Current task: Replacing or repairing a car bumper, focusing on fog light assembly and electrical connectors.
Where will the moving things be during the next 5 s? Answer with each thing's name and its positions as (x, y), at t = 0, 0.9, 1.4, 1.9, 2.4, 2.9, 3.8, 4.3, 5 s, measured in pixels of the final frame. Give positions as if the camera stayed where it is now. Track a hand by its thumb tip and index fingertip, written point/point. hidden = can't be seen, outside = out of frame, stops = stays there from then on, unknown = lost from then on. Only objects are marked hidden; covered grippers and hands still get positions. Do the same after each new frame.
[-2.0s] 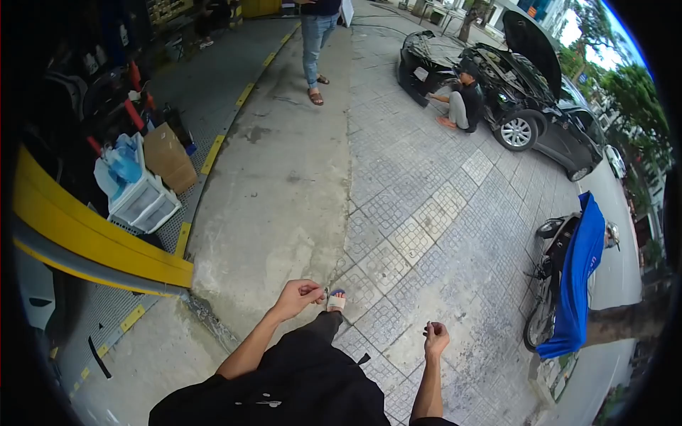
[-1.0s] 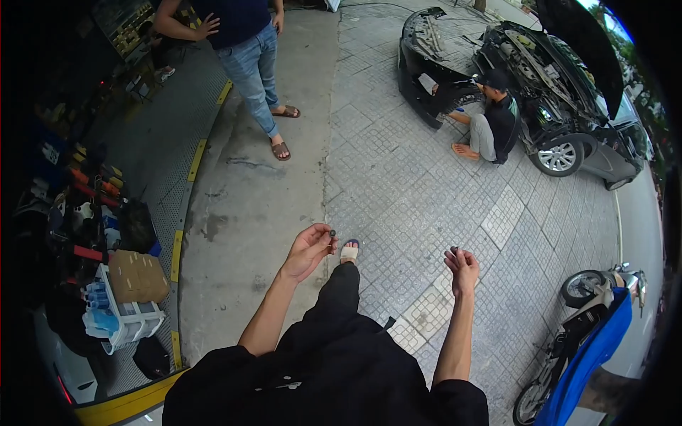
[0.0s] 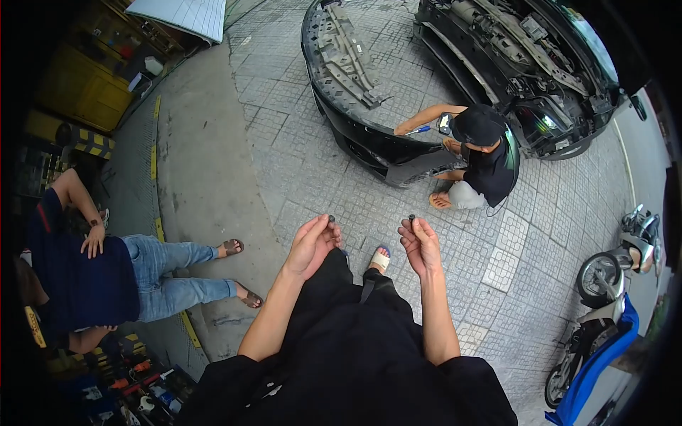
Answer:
small dark screw: (331, 218) (342, 91) (350, 78) (361, 111) (377, 123) (382, 123) (387, 125) (387, 129) (389, 133)
small dark screw: (412, 217) hidden hidden (384, 132) (401, 138) (404, 142) (408, 140) hidden hidden
left hand: (324, 218)/(330, 225) (337, 89)/(342, 94) (346, 75)/(350, 79) (359, 107)/(361, 112) (373, 118)/(375, 127) (381, 120)/(381, 130) (387, 124)/(387, 132) (386, 127)/(385, 135) (387, 130)/(385, 137)
right hand: (418, 222)/(413, 222) (334, 100)/(354, 86) (345, 87)/(358, 78) (384, 129)/(388, 135) (402, 137)/(401, 141) (404, 140)/(403, 144) (409, 137)/(408, 143) (394, 133)/(399, 140) (389, 135)/(392, 138)

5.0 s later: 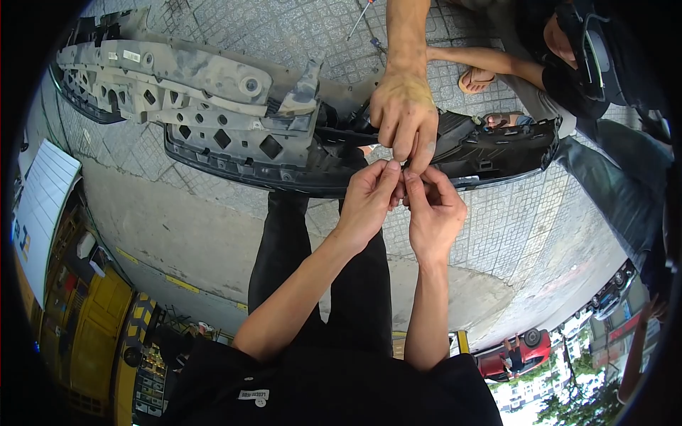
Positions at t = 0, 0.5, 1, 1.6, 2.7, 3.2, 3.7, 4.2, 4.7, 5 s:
left hand: (394, 161)/(404, 184) (369, 166)/(391, 176) (360, 180)/(380, 186) (219, 276)/(222, 274) (167, 267)/(171, 267) (101, 220)/(102, 221) (42, 129)/(43, 127) unknown
right hand: (409, 174)/(414, 163) (423, 144)/(423, 133) (428, 150)/(440, 128) (433, 242)/(439, 234) (178, 164)/(187, 159) (79, 99)/(86, 100) (72, 124)/(80, 129) unknown

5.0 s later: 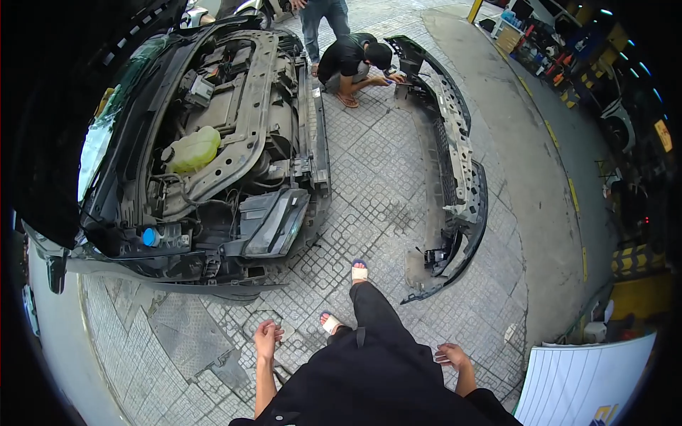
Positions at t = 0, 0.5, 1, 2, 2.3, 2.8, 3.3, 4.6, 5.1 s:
left hand: (272, 324)/(273, 321) (300, 254)/(298, 253) (327, 170)/(329, 172) (344, 133)/(346, 138) (355, 152)/(348, 157) (360, 153)/(351, 162) (359, 128)/(352, 137) (379, 110)/(375, 113) (382, 113)/(379, 115)
right hand: (439, 347)/(437, 348) (436, 289)/(435, 297) (457, 173)/(455, 178) (399, 136)/(397, 139) (421, 145)/(421, 148) (407, 148)/(422, 151) (414, 131)/(428, 135) (384, 109)/(389, 111) (391, 108)/(394, 109)

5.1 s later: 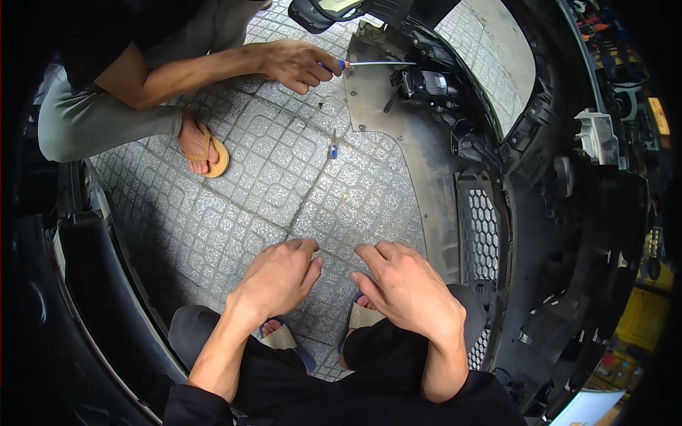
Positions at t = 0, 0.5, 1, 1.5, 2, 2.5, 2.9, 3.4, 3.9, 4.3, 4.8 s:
left hand: (318, 261)/(307, 257) (332, 251)/(321, 246) (308, 232)/(299, 225) (311, 244)/(303, 239) (307, 248)/(298, 249) (310, 249)/(301, 249) (317, 256)/(307, 253) (316, 259)/(307, 254) (316, 259)/(309, 252) (316, 259)/(308, 252) (308, 265)/(310, 250)
right hand: (359, 274)/(368, 261) (368, 281)/(379, 256) (344, 271)/(354, 251) (334, 279)/(336, 253) (329, 288)/(331, 259) (326, 293)/(338, 270) (324, 296)/(338, 275) (322, 298)/(333, 276) (322, 299)/(332, 273) (323, 300)/(333, 278) (318, 301)/(326, 276)

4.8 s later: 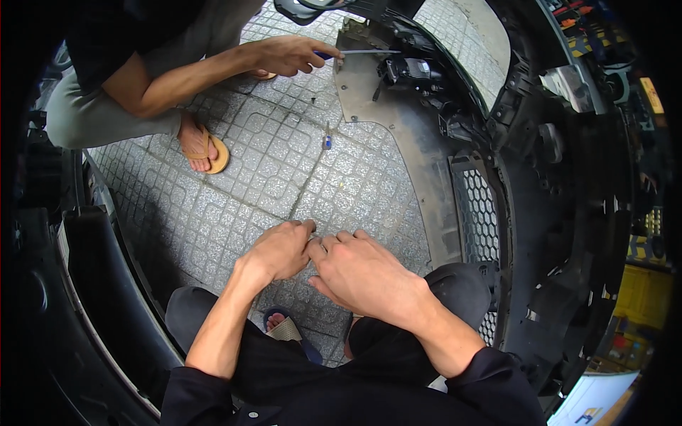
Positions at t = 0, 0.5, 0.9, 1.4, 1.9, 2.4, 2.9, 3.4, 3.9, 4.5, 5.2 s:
left hand: (307, 248)/(308, 234) (302, 248)/(305, 232) (305, 247)/(308, 229) (306, 248)/(308, 231) (311, 241)/(306, 228) (314, 236)/(303, 235) (314, 236)/(303, 232) (311, 236)/(302, 230) (303, 242)/(304, 228) (303, 247)/(309, 227) (301, 250)/(307, 233)

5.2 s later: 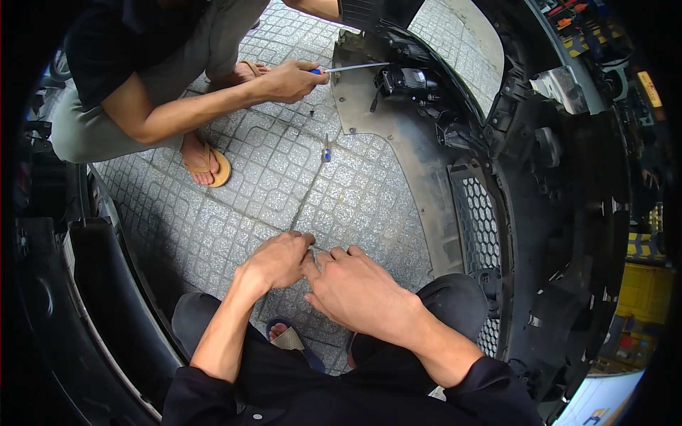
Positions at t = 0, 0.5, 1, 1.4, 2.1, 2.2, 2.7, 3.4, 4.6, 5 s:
left hand: (301, 262)/(308, 245) (309, 255)/(307, 246) (311, 253)/(306, 244) (310, 253)/(308, 241) (305, 261)/(309, 241) (306, 259)/(308, 241) (305, 260)/(309, 241) (311, 249)/(309, 238) (308, 246)/(307, 234) (314, 248)/(315, 239)
right hand: (323, 289)/(320, 268) (314, 293)/(317, 260) (314, 294)/(315, 259) (312, 294)/(313, 259) (311, 295)/(314, 259) (310, 295)/(315, 260) (310, 295)/(315, 259) (313, 290)/(317, 259) (311, 281)/(318, 259) (313, 279)/(320, 254)

